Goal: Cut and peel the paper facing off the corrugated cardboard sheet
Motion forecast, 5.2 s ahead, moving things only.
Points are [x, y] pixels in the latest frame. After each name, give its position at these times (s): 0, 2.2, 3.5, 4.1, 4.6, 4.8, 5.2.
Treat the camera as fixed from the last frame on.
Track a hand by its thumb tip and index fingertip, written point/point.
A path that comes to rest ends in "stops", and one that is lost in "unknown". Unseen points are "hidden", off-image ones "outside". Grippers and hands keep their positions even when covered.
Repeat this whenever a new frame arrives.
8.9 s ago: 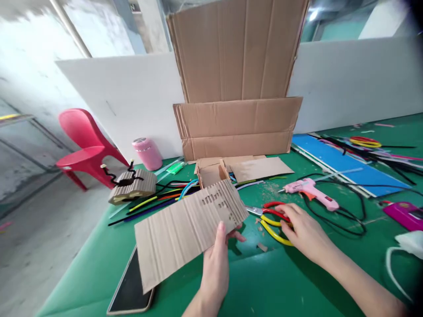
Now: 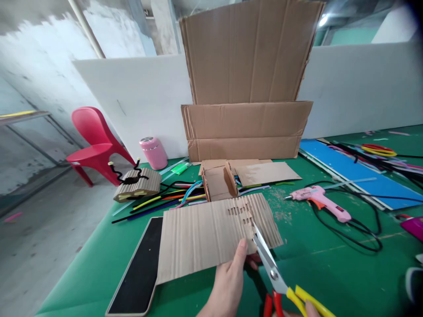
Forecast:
corrugated cardboard sheet: [217, 234] [224, 239] [220, 235] [222, 231] [207, 234] [207, 234] [236, 232]
left hand: [243, 239]/[256, 270] [253, 249]/[266, 279] [245, 241]/[262, 264] [246, 240]/[265, 253] [238, 240]/[255, 267] [243, 240]/[259, 268] [241, 244]/[239, 226]

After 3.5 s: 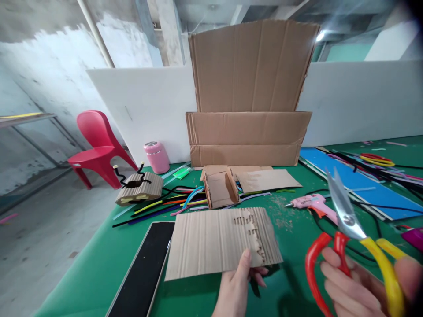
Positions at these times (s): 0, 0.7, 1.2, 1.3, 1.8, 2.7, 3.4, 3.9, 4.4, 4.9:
corrugated cardboard sheet: [221, 240] [224, 236] [209, 239] [210, 240] [238, 238] [256, 226] [256, 229] [263, 238] [288, 271] [281, 268]
red and yellow scissors: hidden [315, 259] [315, 257] [315, 257] [315, 257] [315, 257] [293, 236] [293, 231] stops
left hand: [247, 248]/[264, 272] [249, 246]/[267, 261] [240, 246]/[257, 275] [245, 247]/[261, 276] [243, 250]/[241, 232] [232, 239]/[234, 235] [224, 244]/[228, 236] [227, 248]/[231, 245] [255, 261]/[259, 264] [249, 268]/[249, 240]

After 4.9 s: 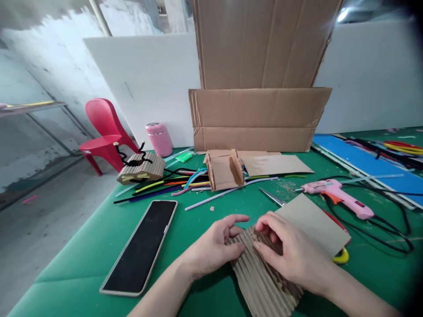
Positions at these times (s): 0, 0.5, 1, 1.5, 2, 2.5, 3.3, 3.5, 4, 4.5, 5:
left hand: [251, 249]/[252, 222] [261, 251]/[256, 223] [258, 248]/[252, 218] [259, 251]/[254, 220] [258, 246]/[253, 217] [258, 248]/[252, 219] [257, 251]/[255, 219] [258, 247]/[253, 216] [256, 243]/[249, 213] [259, 250]/[254, 218] [256, 244]/[250, 215]
right hand: [264, 246]/[262, 239] [266, 238]/[264, 243] [268, 226]/[270, 236] [269, 237]/[267, 242] [265, 228]/[270, 240] [271, 221]/[269, 225] [265, 233]/[265, 243] [267, 230]/[268, 237] [267, 233]/[268, 241] [271, 237]/[265, 244] [274, 219]/[276, 228]

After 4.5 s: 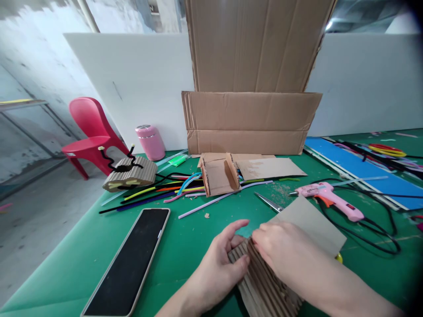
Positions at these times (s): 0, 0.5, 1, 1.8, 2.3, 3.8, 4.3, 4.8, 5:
torn scrap of brown paper facing: hidden hidden hidden hidden hidden [265, 226] [272, 208] [266, 216] [266, 216]
left hand: [256, 260]/[250, 225] [253, 254]/[246, 222] [254, 254]/[248, 221] [255, 257]/[249, 224] [249, 252]/[244, 221] [245, 249]/[244, 220] [242, 243]/[241, 219] stops
right hand: [268, 245]/[261, 252] [270, 226]/[273, 235] [263, 241]/[266, 245] [263, 242]/[266, 246] [260, 231]/[263, 240] [269, 217]/[276, 233] [286, 205]/[295, 219] [255, 264]/[265, 250] [258, 253]/[266, 253]

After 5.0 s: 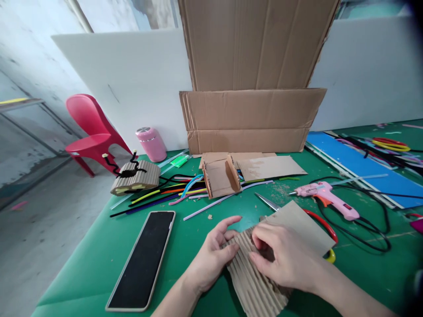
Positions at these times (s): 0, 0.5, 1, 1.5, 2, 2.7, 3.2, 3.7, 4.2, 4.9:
corrugated cardboard sheet: [279, 255] [277, 254] [275, 253] [274, 251] [287, 268] [286, 263] [285, 264] [286, 260] [280, 262] [285, 260]
left hand: [242, 245]/[240, 219] [241, 245]/[241, 222] [242, 246]/[242, 223] [242, 247]/[242, 224] [234, 247]/[246, 232] [242, 247]/[249, 252] [231, 230]/[232, 239] [245, 252]/[249, 240] [239, 247]/[246, 239] [231, 252]/[224, 230]
right hand: [258, 253]/[265, 254] [264, 227]/[269, 239] [260, 252]/[268, 247] [262, 243]/[265, 248] [260, 246]/[265, 255] [259, 247]/[265, 256] [260, 247]/[265, 256] [259, 241]/[263, 249] [285, 204]/[287, 217] [271, 220]/[263, 216]

